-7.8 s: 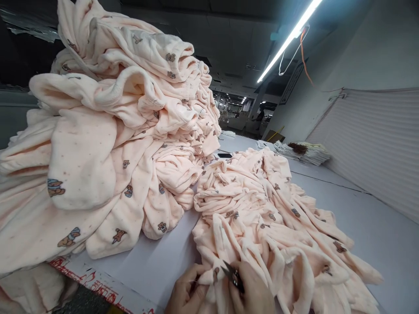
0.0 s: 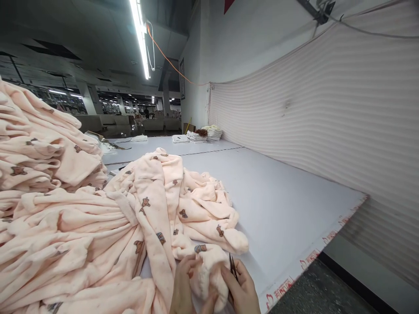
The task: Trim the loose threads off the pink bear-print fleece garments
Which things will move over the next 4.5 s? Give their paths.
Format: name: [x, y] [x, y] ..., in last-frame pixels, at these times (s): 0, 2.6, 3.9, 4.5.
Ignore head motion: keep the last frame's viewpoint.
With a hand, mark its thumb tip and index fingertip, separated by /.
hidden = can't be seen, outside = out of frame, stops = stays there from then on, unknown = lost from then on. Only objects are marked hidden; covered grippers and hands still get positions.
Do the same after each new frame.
black metal thread snips: [232, 269] [234, 269] [234, 224] [236, 229]
pink bear-print fleece garment: [200, 257] [195, 233] [210, 210] [207, 210]
left hand: [210, 283]/[200, 261] [213, 269]/[215, 248] [218, 258]/[217, 255] [219, 233]/[219, 229]
right hand: [223, 264]/[223, 270] [225, 267]/[224, 261] [241, 227]/[232, 221] [231, 228]/[229, 230]

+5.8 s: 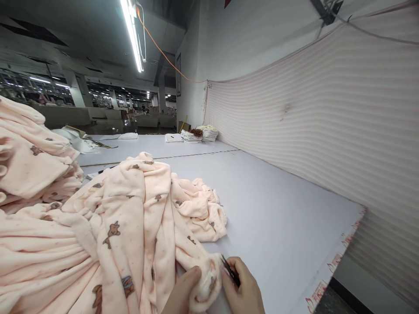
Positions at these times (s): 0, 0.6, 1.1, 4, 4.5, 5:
black metal thread snips: [230, 270] [224, 277] [226, 230] [215, 217] [226, 232] [215, 244]
pink bear-print fleece garment: [193, 253] [191, 253] [197, 221] [191, 218] [194, 224] [190, 227]
left hand: [198, 264]/[201, 261] [197, 264]/[212, 275] [209, 280]/[208, 271] [200, 264]/[198, 251] [200, 250]/[203, 244] [195, 239]/[204, 241]
right hand: [221, 267]/[222, 272] [217, 276]/[211, 272] [222, 229]/[224, 235] [210, 219]/[206, 219] [221, 231]/[221, 230] [211, 246]/[208, 239]

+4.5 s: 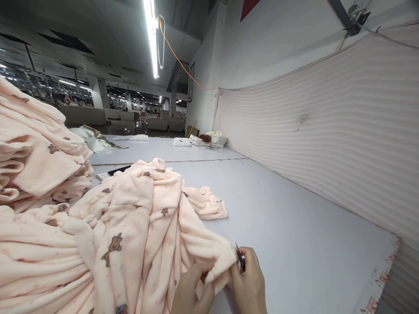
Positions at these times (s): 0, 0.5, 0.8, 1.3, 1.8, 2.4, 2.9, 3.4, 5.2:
black metal thread snips: [240, 258] [227, 274] [228, 279] [231, 274] [228, 271] [244, 274] [226, 296] [238, 265] [234, 289]
pink bear-print fleece garment: [203, 244] [199, 250] [199, 251] [198, 251] [198, 254] [198, 254] [198, 256] [208, 251] [195, 267]
left hand: [210, 279]/[213, 271] [206, 267]/[215, 270] [207, 268]/[218, 270] [204, 265]/[216, 263] [199, 280]/[203, 275] [193, 297]/[197, 295] [194, 297]/[202, 296] outside [207, 269]/[212, 267]
right hand: [234, 256]/[234, 255] [223, 276]/[219, 265] [222, 279]/[216, 270] [223, 269]/[215, 268] [226, 276]/[220, 275] [240, 283]/[235, 264] [219, 297]/[211, 283] [239, 267]/[234, 264] [227, 286]/[222, 275]

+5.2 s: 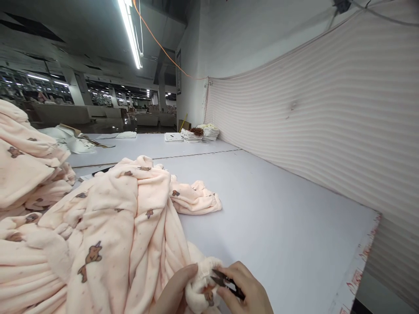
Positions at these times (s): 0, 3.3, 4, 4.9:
black metal thread snips: [227, 283] outside outside outside
pink bear-print fleece garment: [187, 266] [218, 283] [213, 306] [211, 312]
left hand: [199, 266]/[205, 263] outside outside outside
right hand: [220, 282]/[214, 271] [265, 312]/outside outside outside

